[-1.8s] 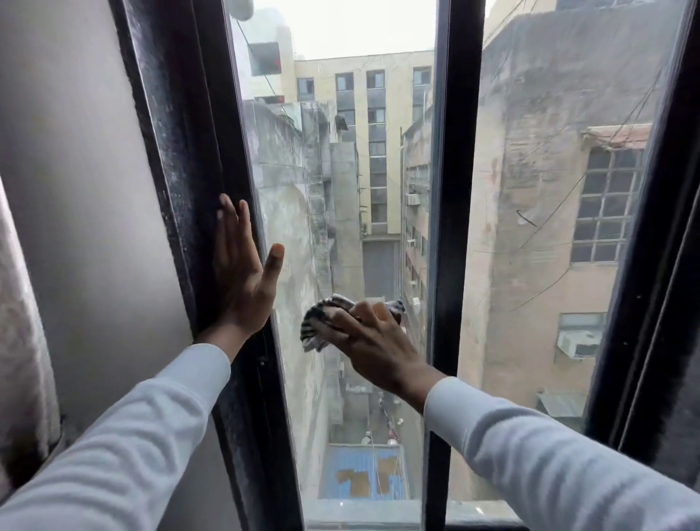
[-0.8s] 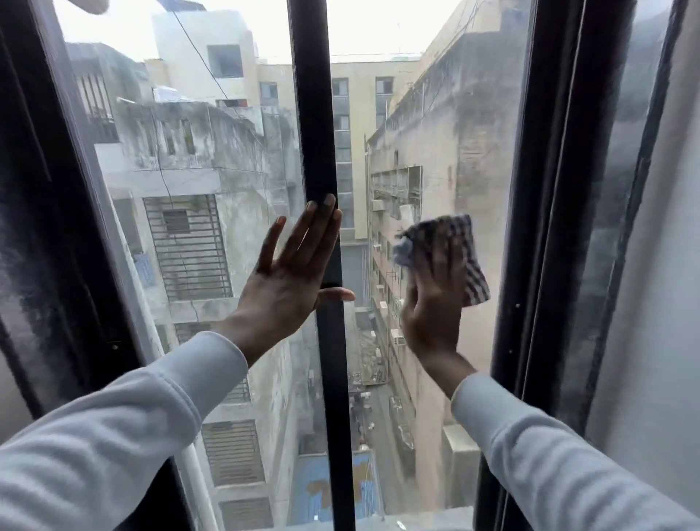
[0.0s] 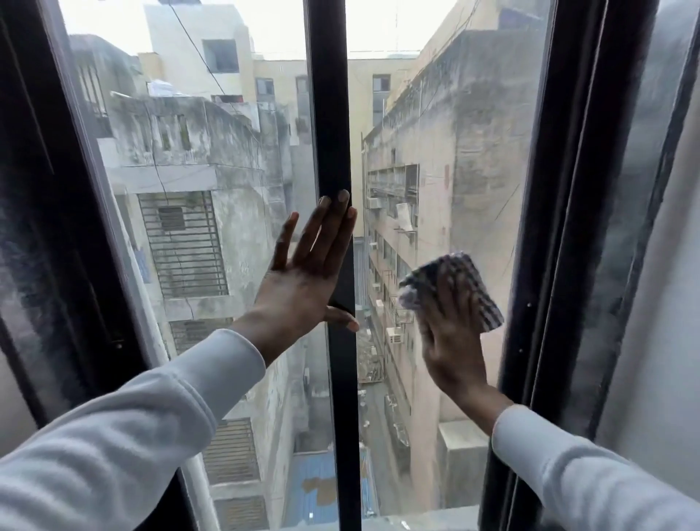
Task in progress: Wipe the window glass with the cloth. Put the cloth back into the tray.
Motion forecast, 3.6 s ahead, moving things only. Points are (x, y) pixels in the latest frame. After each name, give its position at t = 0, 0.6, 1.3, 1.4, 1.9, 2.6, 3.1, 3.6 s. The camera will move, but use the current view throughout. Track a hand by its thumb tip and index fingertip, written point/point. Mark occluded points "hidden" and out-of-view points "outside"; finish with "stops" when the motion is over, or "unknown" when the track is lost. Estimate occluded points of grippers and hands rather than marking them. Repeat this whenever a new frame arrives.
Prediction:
checkered cloth: (451, 291) (413, 231) (442, 267) (437, 273) (388, 287) outside outside outside
left hand: (359, 327)/(343, 209) (355, 343)/(344, 210) (357, 342)/(343, 210) (352, 326)/(347, 209) (298, 258)/(322, 294) outside outside outside
right hand: (421, 303)/(424, 265) (397, 258)/(375, 228) (418, 282)/(417, 255) (434, 263)/(427, 245) (437, 236)/(390, 241) outside outside outside

